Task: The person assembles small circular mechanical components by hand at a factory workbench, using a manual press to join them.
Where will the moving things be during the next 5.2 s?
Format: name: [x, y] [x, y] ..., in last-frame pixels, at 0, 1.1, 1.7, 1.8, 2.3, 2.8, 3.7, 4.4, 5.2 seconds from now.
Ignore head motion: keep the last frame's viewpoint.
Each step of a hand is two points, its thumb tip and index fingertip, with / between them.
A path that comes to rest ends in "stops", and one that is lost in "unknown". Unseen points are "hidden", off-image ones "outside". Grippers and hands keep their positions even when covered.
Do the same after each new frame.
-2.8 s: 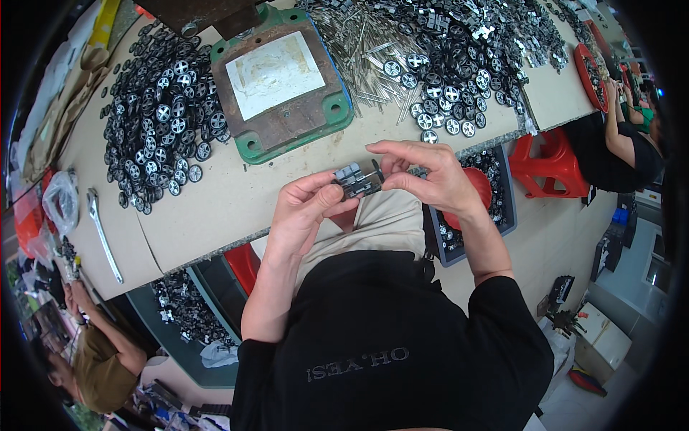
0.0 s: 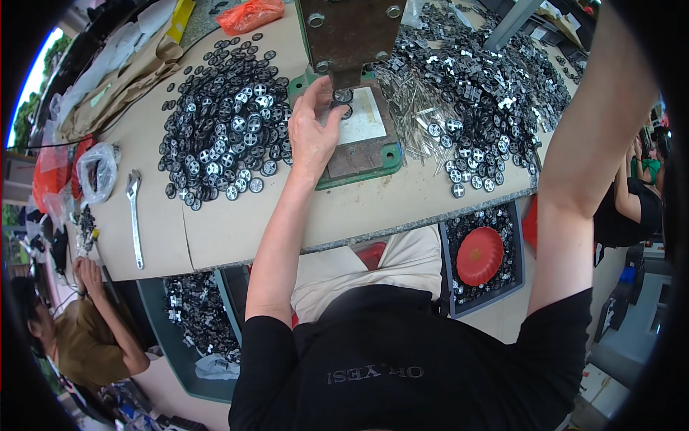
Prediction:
gray toy chassis with wheels: [340, 103] [342, 168] [317, 217] [273, 238] hidden hidden hidden hidden hidden
small black and silver wheel: hidden hidden [237, 192] [237, 192] [239, 191] [287, 192] [370, 210] [371, 206] [376, 206]
thin metal axle pin: hidden hidden hidden hidden hidden [395, 151] [377, 206] [374, 202] [386, 199]
left hand: [334, 111]/[317, 85] [337, 166]/[329, 144] [309, 218]/[302, 194] [263, 243]/[253, 220] [242, 201]/[232, 188] [285, 192]/[282, 184] [362, 211]/[369, 194] [358, 212]/[360, 192] [365, 210]/[370, 192]

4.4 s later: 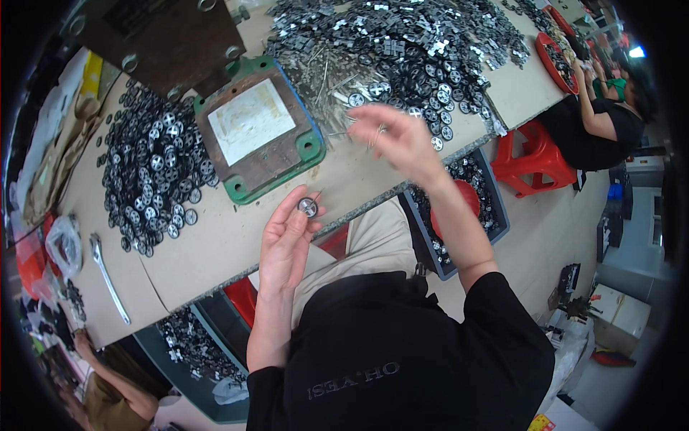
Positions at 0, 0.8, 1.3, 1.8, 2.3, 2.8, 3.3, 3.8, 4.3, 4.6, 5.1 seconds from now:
small black and silver wheel: [308, 207] [313, 206] [305, 211] [307, 212] [309, 214] [322, 222] [317, 221] [321, 219] [314, 216] stops
thin metal axle pin: [318, 196] [329, 191] [324, 196] [325, 198] [326, 200] [337, 206] [331, 206] [332, 204] [325, 201] stops
small gray chassis block: hidden [350, 125] [346, 182] [343, 178] [342, 180] [348, 187] [343, 189] [329, 207] [322, 203] stops
small black and silver wheel: [356, 100] [356, 100] [356, 100] [356, 100] [356, 100] [356, 100] [356, 100] [356, 100] [357, 100] [358, 100] [340, 158]
left hand: [300, 213]/[302, 187] [306, 210]/[311, 186] [306, 215]/[304, 191] [309, 216]/[305, 193] [312, 220]/[307, 196] [316, 224]/[320, 203] [316, 225]/[312, 203] [319, 223]/[318, 201] [308, 217]/[313, 199] unknown
right hand: [360, 131]/[351, 116] [364, 118]/[354, 102] [368, 179]/[345, 179] [366, 184]/[346, 184] [354, 188]/[349, 168] [356, 193]/[354, 173] [353, 197]/[353, 168] [340, 207]/[340, 179] [346, 128]/[348, 125] [370, 97]/[368, 90] [354, 162]/[346, 149]

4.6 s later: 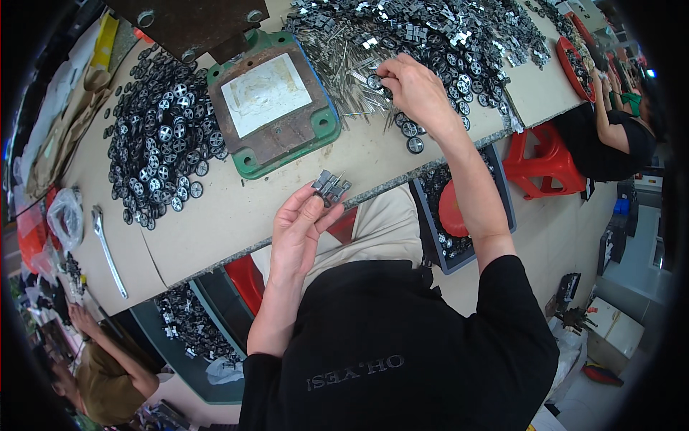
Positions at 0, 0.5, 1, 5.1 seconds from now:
small black and silver wheel: [375, 82] [353, 138] [345, 163] hidden
right hand: [387, 80]/[385, 73] [367, 143]/[360, 130] [354, 173]/[353, 158] unknown

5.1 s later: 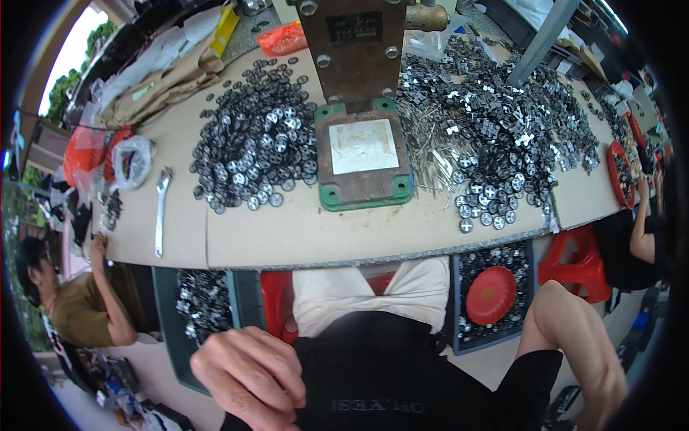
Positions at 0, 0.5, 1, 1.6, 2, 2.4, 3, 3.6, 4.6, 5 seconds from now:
white disposable face mask: hidden [351, 339] [205, 252] [414, 282] [414, 282] [414, 286] [422, 273] [420, 275] [432, 288] [423, 291]
left hand: outside [286, 311]/[303, 272] [219, 225]/[220, 208] [407, 280]/[415, 261] [383, 269]/[390, 269] [389, 283]/[398, 283] [368, 264]/[380, 256] [375, 258]/[378, 253] [397, 279]/[399, 274] [401, 277]/[401, 276]

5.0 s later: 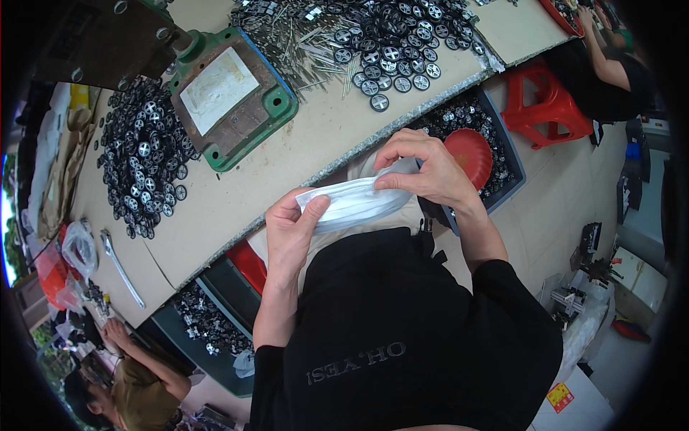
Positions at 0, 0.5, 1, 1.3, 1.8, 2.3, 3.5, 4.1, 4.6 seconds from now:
white disposable face mask: [357, 199] [350, 192] [343, 187] [353, 184] [383, 191] [379, 194] [360, 231] [419, 387] [409, 395]
left hand: [323, 197]/[326, 194] [321, 194]/[322, 192] [311, 192]/[304, 179] [316, 188]/[312, 178] [365, 179]/[356, 180] [352, 185]/[346, 185] [326, 221]/[322, 222] outside outside
right hand: [380, 185]/[383, 170] [366, 168]/[373, 156] [381, 149]/[382, 148] [393, 151]/[394, 149] [396, 175]/[402, 169] [395, 173]/[399, 168] [390, 211]/[395, 208] [524, 342]/[529, 352] [556, 405]/[550, 407]

